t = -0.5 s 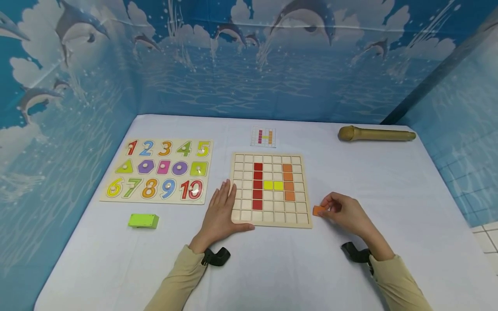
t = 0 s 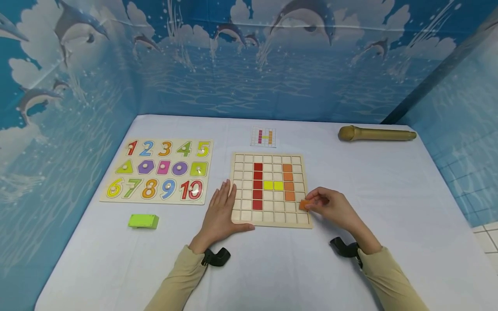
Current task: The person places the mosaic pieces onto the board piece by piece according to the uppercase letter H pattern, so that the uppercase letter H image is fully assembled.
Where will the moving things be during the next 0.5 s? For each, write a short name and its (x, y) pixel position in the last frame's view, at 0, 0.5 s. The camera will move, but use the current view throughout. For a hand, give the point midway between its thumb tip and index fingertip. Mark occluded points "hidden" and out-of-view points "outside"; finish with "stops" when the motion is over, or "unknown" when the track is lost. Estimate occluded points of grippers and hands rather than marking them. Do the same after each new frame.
orange square mosaic tile: (304, 205) (291, 207)
right hand: (314, 204) (300, 206)

